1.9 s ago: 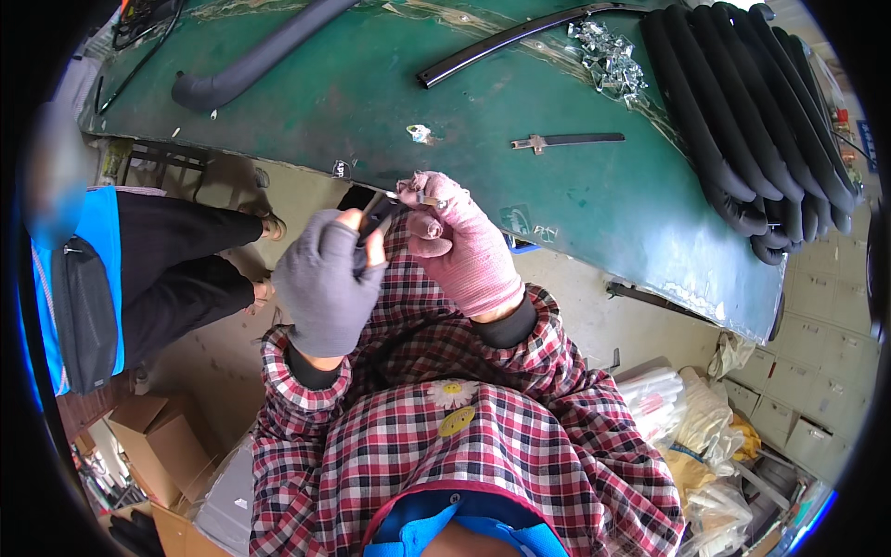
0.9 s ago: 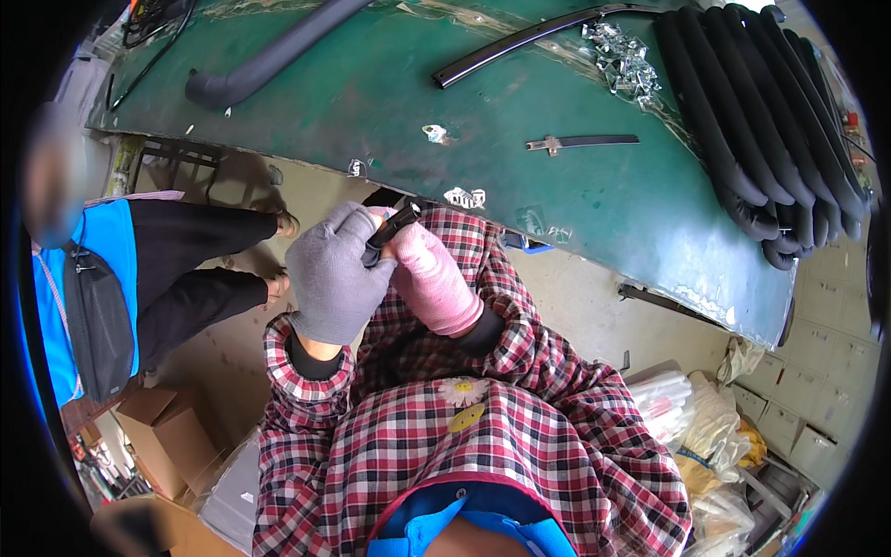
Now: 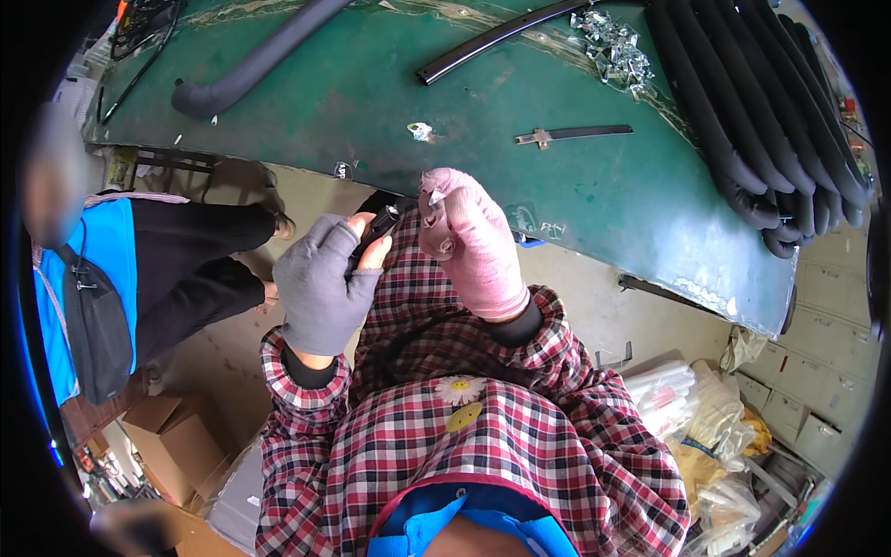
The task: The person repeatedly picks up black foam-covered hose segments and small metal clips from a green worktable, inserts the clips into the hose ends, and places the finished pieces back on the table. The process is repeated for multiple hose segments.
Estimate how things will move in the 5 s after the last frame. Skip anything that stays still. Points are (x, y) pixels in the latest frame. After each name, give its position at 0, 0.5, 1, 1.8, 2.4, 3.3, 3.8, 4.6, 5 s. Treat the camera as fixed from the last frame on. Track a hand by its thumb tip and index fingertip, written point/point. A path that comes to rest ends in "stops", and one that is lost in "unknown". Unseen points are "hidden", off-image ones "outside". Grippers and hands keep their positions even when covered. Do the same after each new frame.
black foam-covered curved tube: (374, 231) (397, 225) (403, 217) (424, 213) (414, 212) (370, 221) (391, 189) (324, 270) (322, 279)
small metal spring clip: (436, 199) (414, 206) (421, 203) (436, 196) (439, 205) hidden hidden hidden (362, 279)
left hand: (386, 240)/(366, 215) (396, 234)/(375, 211) (399, 232)/(378, 211) (416, 229)/(401, 203) (417, 228)/(395, 206) (411, 234)/(399, 219) (400, 199)/(382, 180) (345, 265)/(331, 251) (349, 287)/(345, 277)
right hand: (455, 194)/(426, 186) (439, 193)/(408, 195) (438, 199)/(420, 199) (445, 191)/(434, 190) (446, 217)/(430, 188) (394, 254)/(390, 231) (384, 247)/(399, 193) (377, 238)/(378, 202) (344, 307)/(348, 246)

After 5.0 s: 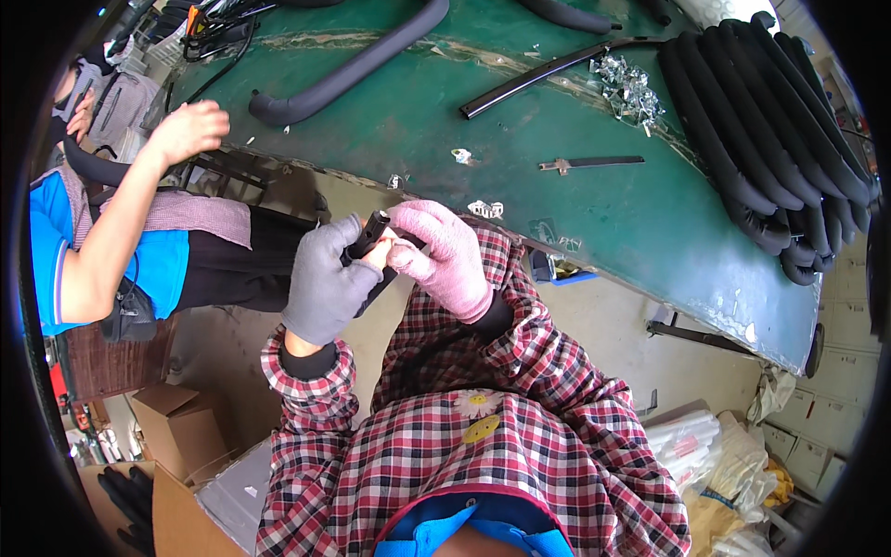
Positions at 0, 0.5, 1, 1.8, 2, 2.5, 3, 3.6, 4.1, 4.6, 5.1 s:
black foam-covered curved tube: (366, 240) (353, 235) (356, 239) (379, 250) (409, 267) (434, 281) (403, 227) (394, 217) (394, 236) (397, 234) (383, 246)
small metal spring clip: hidden hidden hidden hidden hidden hidden hidden (526, 54) (417, 231) (418, 230) (405, 239)
left hand: (388, 247)/(385, 243) (368, 240)/(377, 241) (378, 239)/(378, 233) (399, 244)/(386, 239) (425, 262)/(415, 241) (432, 288)/(429, 270) (413, 233)/(398, 223) (399, 226)/(387, 228) (400, 237)/(394, 220) (414, 238)/(407, 222) (403, 246)/(393, 234)
right hand: (381, 262)/(391, 219) (388, 256)/(383, 237) (391, 233)/(400, 227) (451, 213)/(381, 199) (467, 174)/(368, 177) (433, 189)/(390, 179) (514, 128)/(505, 116) (518, 54)/(523, 51) (427, 232)/(421, 219) (431, 226)/(423, 221) (425, 220)/(397, 231)

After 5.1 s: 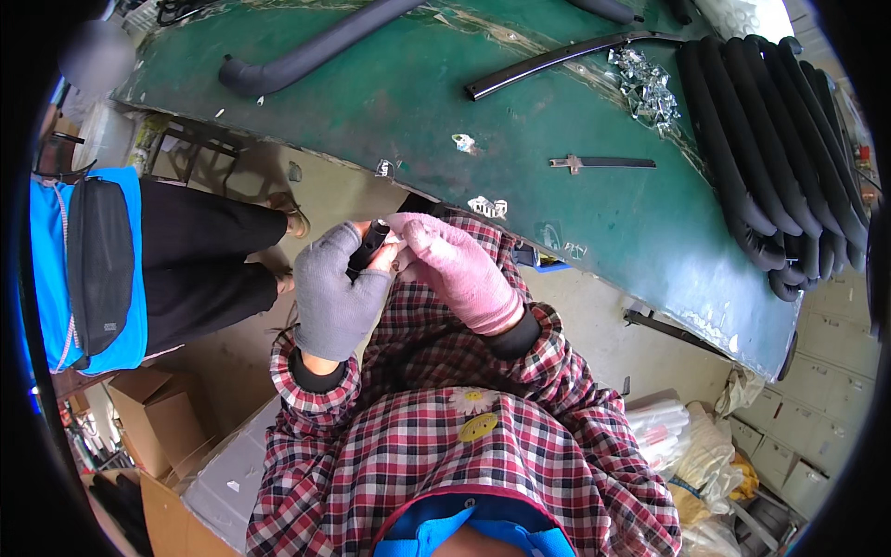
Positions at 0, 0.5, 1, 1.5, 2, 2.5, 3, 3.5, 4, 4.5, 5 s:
black foam-covered curved tube: (368, 246) (393, 246) (445, 218) (456, 215) (460, 218) (435, 198) (439, 204) (435, 203) (442, 210) stops
flat metal insertion tool with dark handle: (601, 163) (601, 163) (601, 163) (601, 163) (601, 163) (592, 166) (587, 204) (509, 182) (488, 188) (484, 189) (472, 196)
small metal spring clip: (393, 238) (414, 227) (463, 198) (467, 202) (471, 206) (450, 186) (451, 193) (451, 192) (454, 198) (458, 205) hidden
left hand: (390, 248)/(379, 232) (416, 247)/(403, 224) (451, 224)/(445, 197) (462, 224)/(453, 199) (458, 228)/(452, 198) (445, 203)/(448, 169) (437, 216)/(444, 177) (439, 213)/(434, 187) (442, 221)/(437, 194) stops
right hand: (417, 219)/(382, 226) (427, 225)/(410, 222) (479, 187)/(457, 190) (475, 184)/(457, 194) (492, 187)/(461, 197) (596, 165)/(595, 148) (596, 211)/(599, 202) (518, 189)/(514, 178) (497, 192)/(496, 192) (493, 188)/(501, 192) (480, 199)/(494, 194)

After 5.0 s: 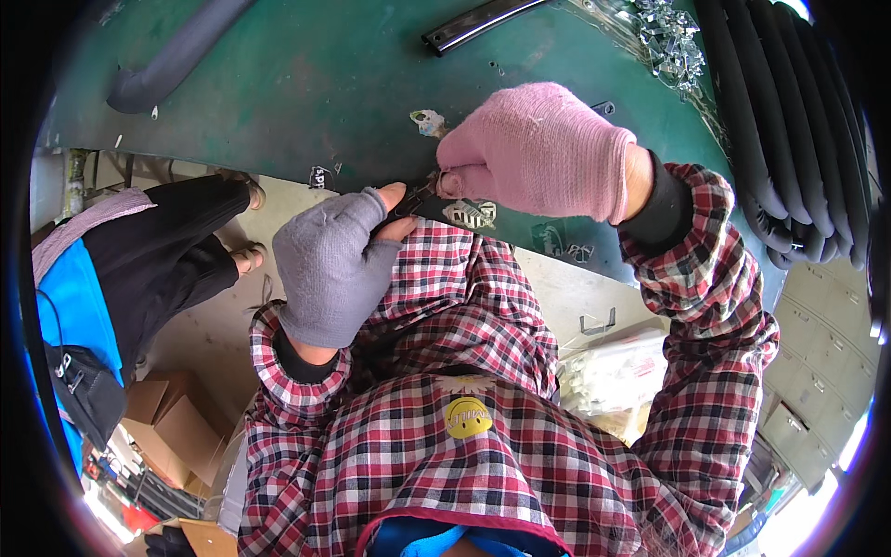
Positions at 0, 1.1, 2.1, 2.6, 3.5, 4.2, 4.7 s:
black foam-covered curved tube: (401, 209) (253, 372) (351, 247) (384, 260) (372, 252) (348, 246) (375, 249)
flat metal insertion tool with dark handle: (439, 182) (646, 139) stops
small metal spring clip: hidden hidden hidden hidden (658, 91) (397, 231) (421, 230)
left hand: (404, 219)/(395, 186) (139, 406)/(155, 375) (378, 242)/(350, 209) (401, 261)/(397, 217) (400, 254)/(387, 222) (394, 251)/(362, 209) (409, 251)/(384, 210)
right hand: (450, 185)/(467, 172) (471, 256)/(477, 211) (344, 300)/(347, 270) (671, 148)/(673, 131) (657, 96)/(653, 88) (428, 228)/(399, 196) (426, 215)/(381, 216)

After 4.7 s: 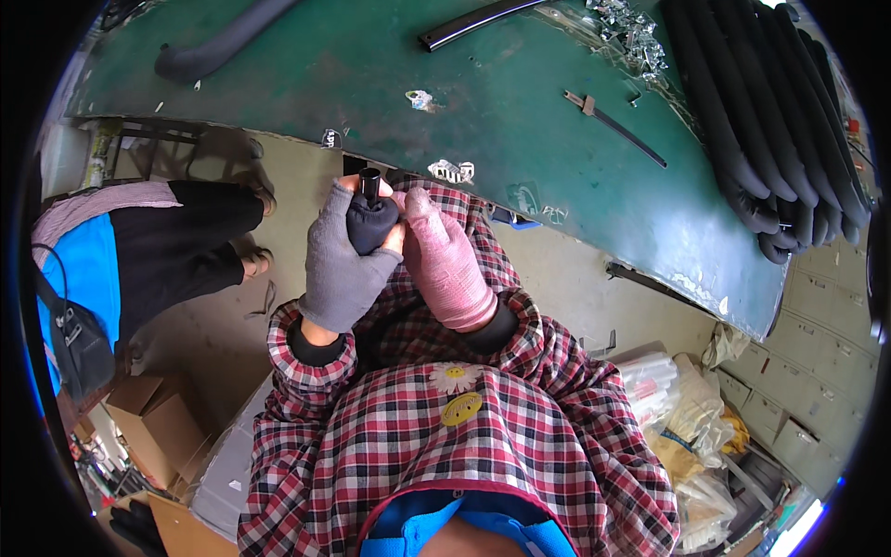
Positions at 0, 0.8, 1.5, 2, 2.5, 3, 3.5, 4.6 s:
black foam-covered curved tube: (370, 221) (382, 217) (408, 227) (418, 223) (343, 175) (380, 161) (373, 176) (381, 203)
flat metal insertion tool with dark handle: (617, 128) (617, 128) (617, 128) (617, 128) (617, 128) (617, 128) (609, 138) (487, 144)
small metal spring clip: (411, 201) (450, 199) (421, 190) (394, 146) (368, 105) (410, 111) (413, 130) (433, 160)
left hand: (401, 226)/(380, 186) (414, 225)/(391, 185) (436, 231)/(414, 189) (430, 227)/(425, 182) (375, 179)/(364, 141) (394, 174)/(379, 122) (385, 193)/(381, 138) (378, 226)/(398, 152)
right hand: (417, 192)/(378, 197) (466, 192)/(432, 172) (440, 164)/(399, 173) (451, 170)/(408, 172) (319, 274)/(309, 213) (353, 269)/(344, 220) (615, 147)/(615, 138) (498, 139)/(497, 141)

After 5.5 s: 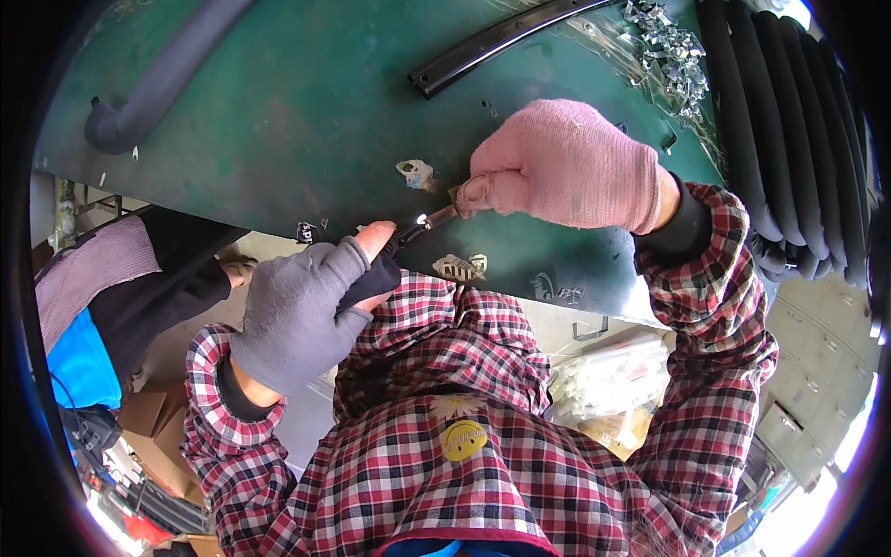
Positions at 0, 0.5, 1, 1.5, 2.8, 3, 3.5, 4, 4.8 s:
black foam-covered curved tube: (373, 278) (369, 283) (356, 283) (357, 273) (350, 290) (354, 283) (359, 280) (293, 320) (405, 355)
flat metal insertion tool with dark handle: (466, 202) (436, 221) (419, 229) (468, 211) (445, 228) (455, 229) (433, 226) (581, 128) hidden
small metal spring clip: (423, 220) (417, 221) (410, 222) (404, 223) hidden hidden hidden hidden hidden
left hand: (365, 298)/(388, 215) (359, 299)/(386, 222) (349, 299)/(374, 231) (352, 292)/(376, 224) (334, 301)/(366, 232) (338, 291)/(376, 224) (354, 277)/(387, 221) (262, 276)/(243, 209) unknown
right hand: (470, 198)/(488, 191) (433, 219)/(457, 205) (429, 222)/(449, 209) (495, 200)/(513, 187) (468, 223)/(492, 205) (478, 231)/(494, 209) (448, 234)/(469, 225) (566, 154)/(584, 138) (561, 284)/(596, 272)

